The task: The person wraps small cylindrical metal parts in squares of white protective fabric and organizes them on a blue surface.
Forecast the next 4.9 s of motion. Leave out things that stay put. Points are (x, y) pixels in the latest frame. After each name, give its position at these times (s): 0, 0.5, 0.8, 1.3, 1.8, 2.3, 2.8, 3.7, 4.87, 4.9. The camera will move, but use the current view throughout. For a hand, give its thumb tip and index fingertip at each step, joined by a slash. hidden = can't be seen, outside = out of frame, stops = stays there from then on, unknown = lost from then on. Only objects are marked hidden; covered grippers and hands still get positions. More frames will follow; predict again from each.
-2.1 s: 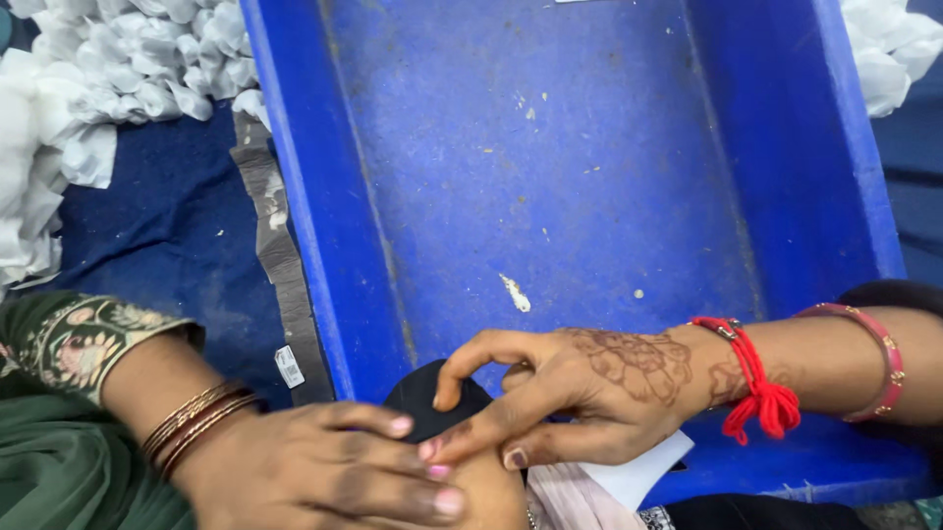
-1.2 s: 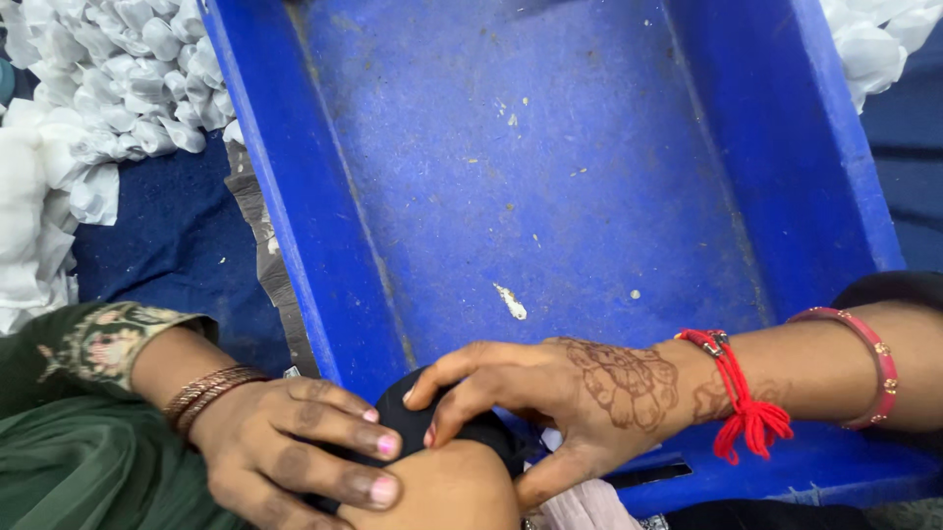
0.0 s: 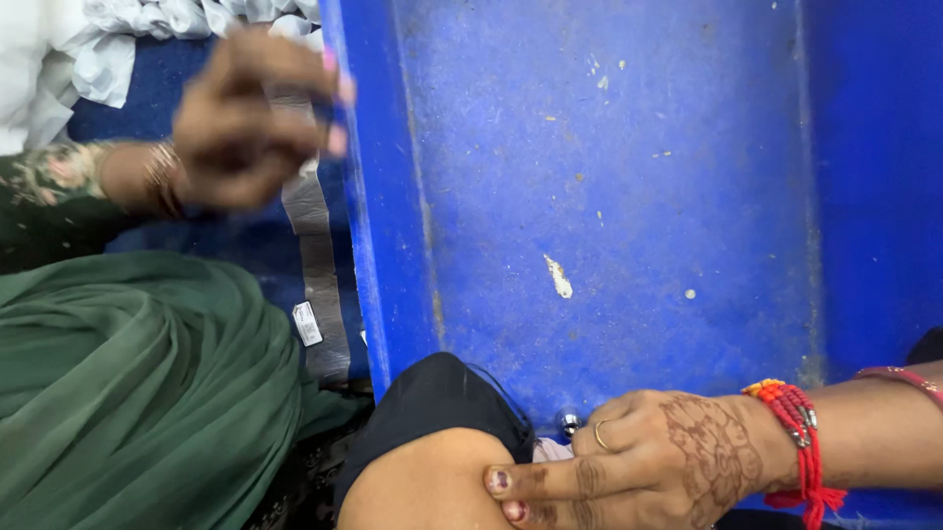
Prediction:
small cylindrical chrome part: (569, 424) (569, 424) (569, 424) (569, 424) (569, 424) (569, 424) (569, 424) (523, 408) outside outside
small cylindrical chrome part: hidden hidden hidden (611, 413) (611, 413) (611, 413) (611, 413) hidden outside outside
white fabric square: hidden hidden hidden hidden hidden hidden (842, 488) hidden outside outside
left hand: (306, 139)/(342, 142) (411, 333)/(432, 300) (397, 317)/(416, 285) (413, 314)/(429, 292) (412, 332)/(422, 313) (398, 347)/(408, 332) (406, 295)/(418, 284) (349, 369)/(356, 344) (389, 386)/(401, 352) (386, 383)/(399, 349)
right hand: (588, 521)/(525, 504) (566, 488)/(507, 430) (570, 491)/(490, 450) (581, 518)/(526, 515) (648, 527)/(592, 505) (729, 463)/(668, 419) (776, 354)/(766, 305) (551, 427)/(507, 424) outside outside

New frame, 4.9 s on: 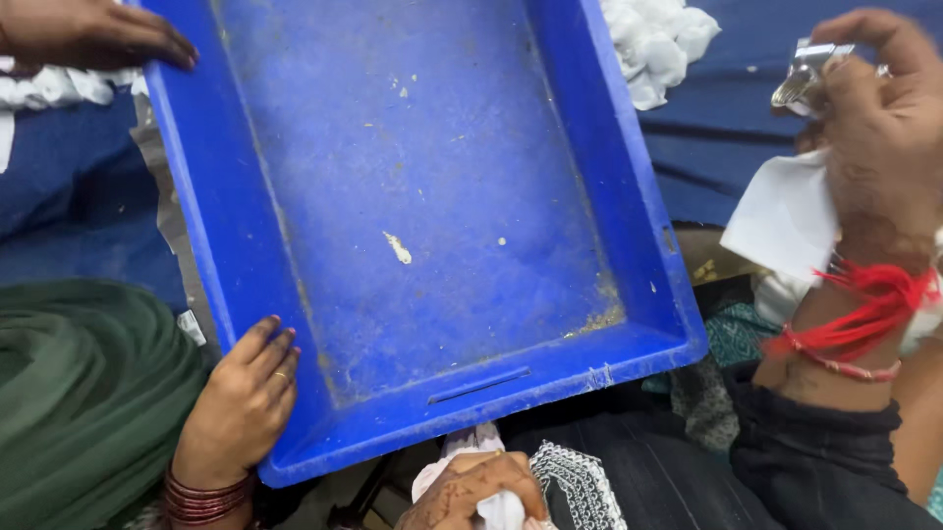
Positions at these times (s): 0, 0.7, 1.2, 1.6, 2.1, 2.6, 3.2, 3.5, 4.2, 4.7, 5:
small cylindrical chrome part: (799, 93) (715, 132) (714, 126) (736, 133) (668, 194) (636, 201) (684, 214) (705, 178) (783, 175) (781, 202) (785, 192)
small cylindrical chrome part: (818, 56) (718, 113) (739, 122) stops
white fabric square: (784, 218) hidden hidden hidden (651, 305) (638, 312) (682, 247) (707, 201) (787, 192) (782, 214) (779, 196)
crumpled white fabric piece: (501, 511) hidden hidden hidden (571, 240) (581, 208) (638, 209) (653, 179) (725, 171) (727, 200) (724, 191)
left hand: (282, 397)/(289, 362) (357, 400)/(352, 384) (485, 470)/(470, 463) (522, 458)/(500, 454) (609, 255)/(601, 210) (625, 229)/(624, 195) (669, 239)/(672, 214) (691, 205)/(687, 180) (765, 206)/(765, 186) (767, 233)/(771, 215) (766, 219)/(768, 201)
right hand: (823, 66)/(814, 42) (686, 124)/(728, 82) (684, 133)/(717, 113) (714, 145)/(749, 119) (665, 204)/(659, 207) (685, 207)/(673, 213) (720, 154)/(725, 147) (717, 187)/(737, 166) (785, 207)/(834, 189) (789, 228)/(819, 208) (803, 215)/(829, 208)

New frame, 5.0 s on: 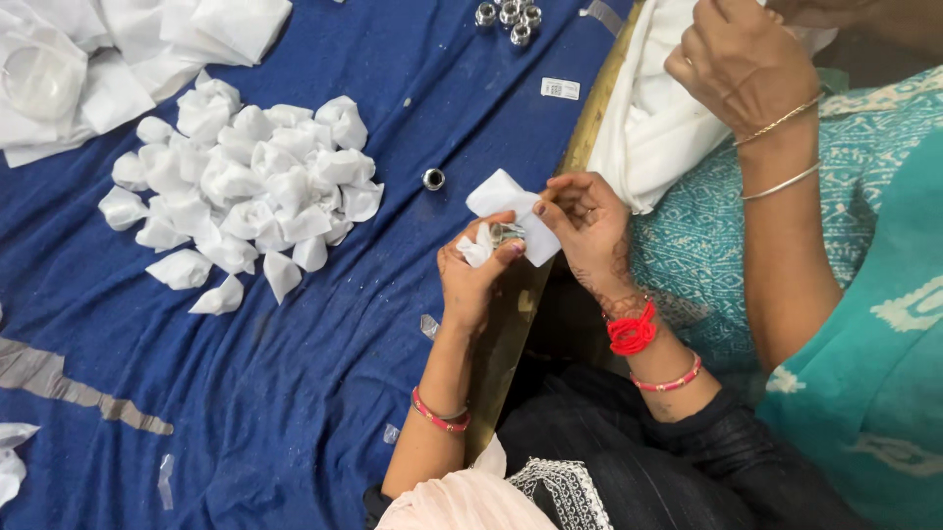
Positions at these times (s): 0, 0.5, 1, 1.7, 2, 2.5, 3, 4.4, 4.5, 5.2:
small cylindrical chrome part: (507, 234) (524, 236) (526, 234) (528, 233) (513, 233) (498, 189) hidden hidden hidden hidden
white fabric square: (513, 211) (517, 217) (514, 218) (468, 221) (465, 223) (439, 197) (334, 370) (340, 420) (337, 407) (368, 474)
crumpled white fabric piece: (474, 246) (492, 244) (502, 254) hidden hidden hidden hidden hidden hidden hidden
left hand: (520, 244)/(511, 218) (535, 252)/(513, 219) (538, 262)/(524, 227) (452, 225)/(442, 216) (454, 224)/(444, 212) (464, 220)/(422, 198) (379, 337)/(336, 329) (386, 452)/(334, 424) (382, 448)/(333, 421) (382, 502)/(351, 481)
right hand: (541, 208)/(551, 185) (543, 256)/(544, 233) (542, 247)/(542, 242) (544, 248)/(528, 232) (526, 245)/(515, 231) (509, 202)/(498, 183) (375, 386)/(350, 367) (358, 409)/(344, 410) (356, 401)/(343, 394) (384, 441)/(375, 445)

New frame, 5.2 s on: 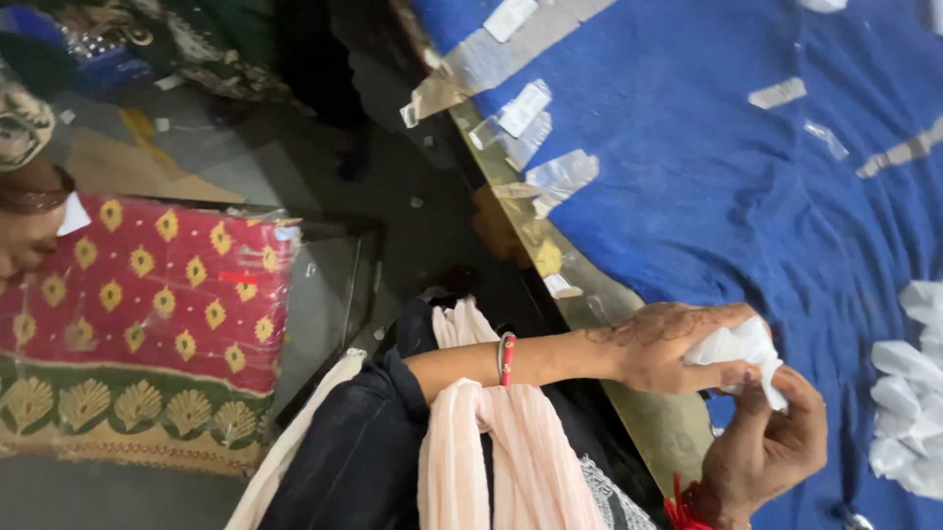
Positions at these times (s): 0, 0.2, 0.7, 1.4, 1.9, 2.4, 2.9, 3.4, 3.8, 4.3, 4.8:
small cylindrical chrome part: hidden hidden (730, 356) (712, 369) (747, 349) (726, 353) (892, 431) hidden hidden hidden hidden
white fabric square: (747, 353) (719, 330) (732, 353) (712, 369) (747, 349) (726, 353) (892, 431) hidden hidden hidden hidden
white fabric square: hidden hidden hidden hidden hidden hidden (716, 274) (762, 333) (740, 329) (757, 374) (756, 397)
crumpled white fabric piece: hidden hidden hidden hidden hidden hidden hidden (707, 330) (710, 303) (717, 305) (714, 345)
left hand: (749, 378)/(760, 339) (734, 336)/(743, 326) (761, 358)/(772, 337) (740, 367)/(711, 353) (778, 329)/(737, 325) (761, 346)/(726, 331) (741, 242)/(740, 279) (750, 321)/(787, 327) (733, 337)/(760, 313) (725, 352)/(737, 336) (715, 386)/(715, 355)
right hand: (751, 380)/(762, 377) (733, 364)/(740, 348) (731, 375)/(747, 356) (729, 386)/(758, 383) (740, 377)/(765, 370) (703, 366)/(732, 347) (889, 438)/(934, 446) (754, 355)/(782, 352) (737, 359)/(751, 361) (790, 390)/(791, 392) (769, 420)/(792, 424)

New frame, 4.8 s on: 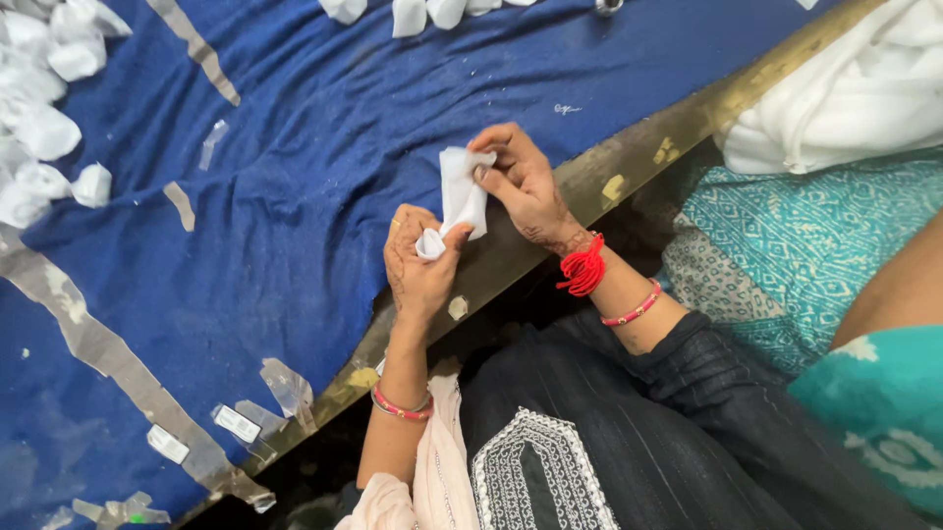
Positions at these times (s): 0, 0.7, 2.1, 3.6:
small cylindrical chrome part: (607, 4) (607, 4) (570, 1) (504, 99)
white fabric square: (464, 190) (479, 202) (425, 99) (427, 79)
left hand: (468, 226)/(439, 237) (456, 218)/(444, 217) (411, 81)/(420, 84) (435, 77)/(436, 88)
right hand: (480, 172)/(476, 152) (508, 203)/(512, 185) (559, 15)/outside (516, 108)/(523, 78)

